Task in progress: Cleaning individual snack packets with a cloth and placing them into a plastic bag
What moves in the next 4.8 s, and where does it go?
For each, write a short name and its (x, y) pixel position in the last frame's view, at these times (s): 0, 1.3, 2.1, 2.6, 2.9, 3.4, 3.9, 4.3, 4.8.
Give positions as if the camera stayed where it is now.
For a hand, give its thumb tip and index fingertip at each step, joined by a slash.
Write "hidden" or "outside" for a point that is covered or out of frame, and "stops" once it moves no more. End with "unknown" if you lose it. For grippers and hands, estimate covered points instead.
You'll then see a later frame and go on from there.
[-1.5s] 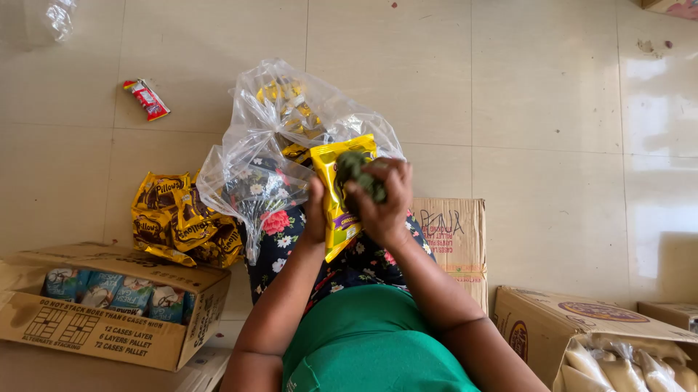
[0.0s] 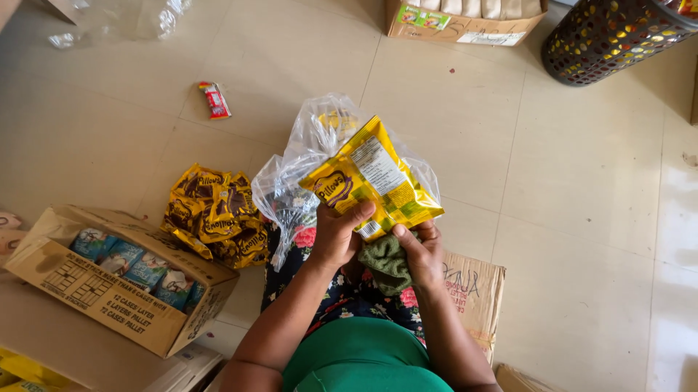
green cloth: (386, 262) (420, 206) (401, 197) (397, 203) (396, 208) (401, 199) (412, 185) (389, 199) (369, 223)
yellow Pillows snack packet: (371, 182) (395, 210) (377, 209) (358, 184) (361, 183) (377, 181) (381, 195) (383, 187) (377, 183)
left hand: (375, 208)/(363, 189) (389, 249)/(400, 181) (369, 226)/(363, 252) (321, 185)/(349, 168) (319, 180)/(353, 170) (374, 189)/(375, 191) (367, 211)/(383, 206) (369, 211)/(391, 212) (351, 200)/(373, 203)
right hand: (396, 227)/(399, 218) (407, 200)/(420, 195) (392, 200)/(399, 185) (391, 208)/(398, 200) (385, 218)/(396, 200) (391, 208)/(402, 192) (401, 189)/(414, 178) (377, 208)/(395, 182) (350, 239)/(365, 213)

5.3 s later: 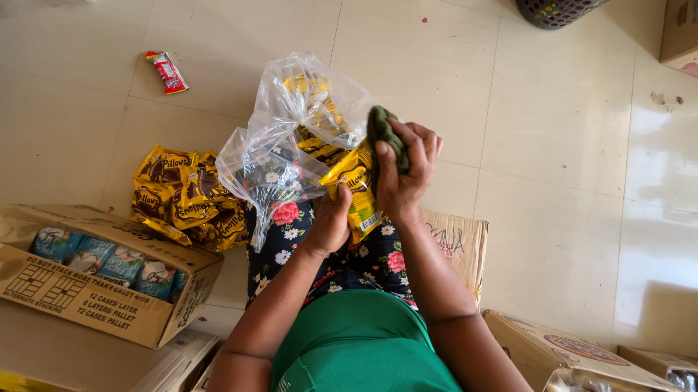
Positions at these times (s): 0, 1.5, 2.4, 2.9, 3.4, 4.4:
green cloth: (385, 135) (397, 229) (424, 165) (404, 165) (415, 140) (406, 160)
yellow Pillows snack packet: (354, 187) (355, 187) (373, 198) (369, 190) stops
left hand: (343, 183)/(365, 180) (345, 171)/(345, 167) (387, 203)/(370, 183) (364, 184)/(368, 156) (358, 192)/(377, 174) (372, 189)/(395, 195)
right hand: (375, 140)/(389, 118) (387, 236)/(391, 221) (408, 166)/(428, 162) (407, 168)/(411, 154) (413, 147)/(426, 126) (399, 152)/(403, 164)

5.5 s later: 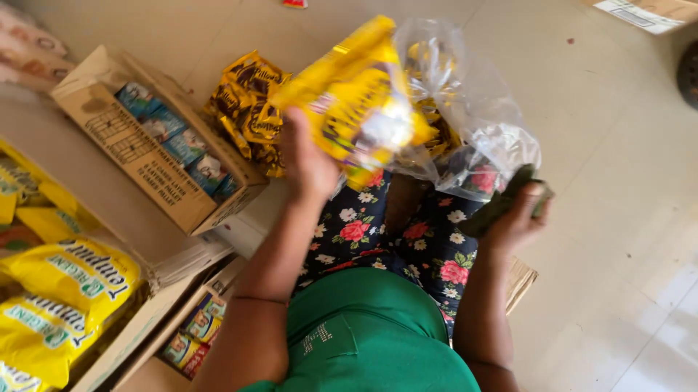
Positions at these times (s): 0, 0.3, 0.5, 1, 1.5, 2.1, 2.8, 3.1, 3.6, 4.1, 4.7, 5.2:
green cloth: (502, 203) (546, 216) (545, 217) (469, 238) (464, 242) (459, 233) (481, 232) (471, 232) (468, 245) (451, 249) (452, 228) (445, 251)
yellow Pillows snack packet: (354, 103) (227, 124) (232, 130) (267, 139) stops
yellow Pillows snack packet: hidden hidden hidden hidden hidden (422, 83) (465, 170) (459, 171) (453, 183) (457, 165) (473, 164) (453, 171)
clear plastic bag of snack packets: (453, 114) (453, 114) (453, 114) (453, 114) (453, 114) (453, 117) (525, 128) stops
left hand: (293, 105)/(320, 96) (193, 118)/(202, 129) (193, 123)/(198, 126) (403, 156)/(418, 157) (450, 121)/(446, 121) (451, 133)/(453, 122) (447, 150)/(458, 125) (451, 148)/(454, 123) (438, 118)/(425, 139) (446, 83)/(427, 107) (442, 117)/(424, 133) (429, 123)/(412, 129)
right hand: (535, 178)/(527, 189) (616, 207)/(585, 206) (615, 208)/(588, 195) (511, 213)/(485, 213) (499, 220)/(467, 221) (502, 212)/(469, 218) (504, 207)/(489, 191) (482, 209)/(479, 200) (478, 215)/(479, 220) (458, 214)/(454, 221) (474, 210)/(467, 220) (466, 226)/(463, 233)

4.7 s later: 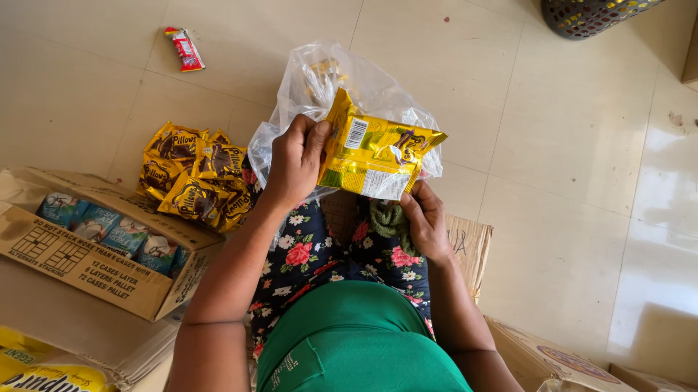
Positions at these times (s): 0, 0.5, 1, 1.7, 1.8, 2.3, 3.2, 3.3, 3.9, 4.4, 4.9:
green cloth: (389, 219) (394, 242) (422, 238) (392, 161) (369, 177) (378, 173) (416, 199) (412, 201) (419, 177) (388, 196) (387, 196)
yellow Pillows snack packet: (378, 154) (370, 166) (381, 193) (366, 199) (368, 178) (360, 176) (366, 148) (364, 148) (380, 179) (373, 155) (380, 175)
left hand: (325, 124)/(321, 143) (327, 131)/(317, 142) (386, 233)/(398, 148) (346, 188)/(366, 182) (346, 165)/(366, 164) (328, 149)/(362, 144) (340, 141)/(353, 126) (372, 182)/(357, 139) (405, 212)/(386, 171) (386, 185)/(364, 153) (370, 211)/(375, 148)
right hand: (401, 195)/(401, 206) (403, 212)/(404, 219) (435, 201)/(419, 218) (387, 166)/(394, 144) (351, 194)/(363, 170) (364, 183)/(382, 167) (400, 192)/(426, 186) (394, 196)/(421, 191) (413, 157)/(433, 147) (379, 190)/(397, 178) (363, 204)/(389, 184)

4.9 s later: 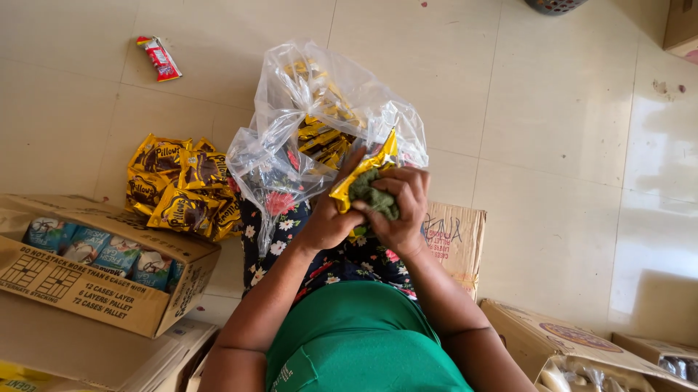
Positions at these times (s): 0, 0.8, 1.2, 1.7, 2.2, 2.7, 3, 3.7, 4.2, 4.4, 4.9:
green cloth: (373, 195) (396, 179) (411, 173) (421, 166) (388, 205) (368, 203) (358, 197) (354, 186) (331, 221) (377, 179) (341, 214)
yellow Pillows snack packet: (365, 174) (372, 179) (377, 188) (368, 186) (374, 170) (366, 168) (363, 168) (349, 180) (352, 163) (343, 184) (362, 161)
left hand: (358, 211)/(357, 148) (368, 219)/(377, 146) (368, 222)/(381, 154) (361, 208)/(371, 147) (337, 159)/(368, 152) (340, 159)/(359, 171) (339, 172)/(354, 175) (337, 182)/(353, 175) (325, 171)/(348, 153) (323, 177)/(340, 158) (340, 144)/(362, 149)
right hand: (349, 205)/(374, 183) (383, 167)/(393, 165) (401, 157)/(409, 158) (422, 139)/(424, 137) (391, 183)/(393, 173) (347, 207)/(366, 201) (343, 201)/(356, 185) (336, 189)/(352, 166) (311, 231)/(325, 216) (363, 178)/(381, 169) (329, 226)/(334, 206)

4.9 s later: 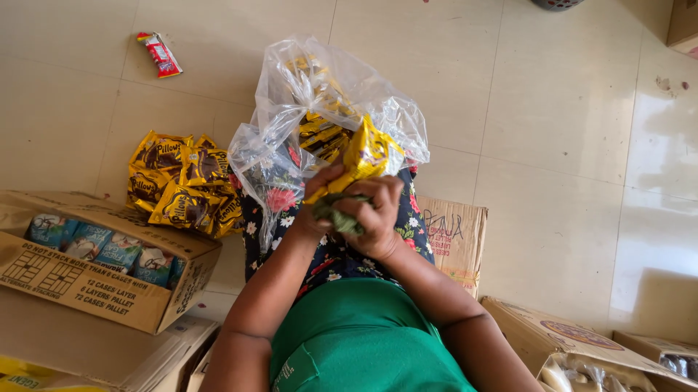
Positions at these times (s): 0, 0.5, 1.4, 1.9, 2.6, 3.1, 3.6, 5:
green cloth: (340, 213) (342, 204) (447, 165) (369, 215) (339, 187) (359, 197) (389, 182) (389, 171)
yellow Pillows snack packet: (361, 160) (359, 154) (169, 206) (179, 203) stops
clear plastic bag of snack packets: (320, 124) (320, 124) (320, 124) (320, 124) (328, 121) (339, 134) (320, 124) (330, 120)
left hand: (339, 143)/(361, 148) (344, 160)/(349, 133) (170, 205)/(146, 184) (339, 194)/(346, 181) (322, 118)/(320, 110) (338, 169)/(339, 172) (240, 104)/(239, 101) (278, 116)/(274, 105)
right hand: (329, 226)/(334, 206) (324, 219)/(340, 194) (491, 131)/(460, 130) (371, 177)/(359, 182) (333, 140)/(327, 136) (328, 177)/(317, 147) (379, 113)/(357, 110) (405, 128)/(429, 103)

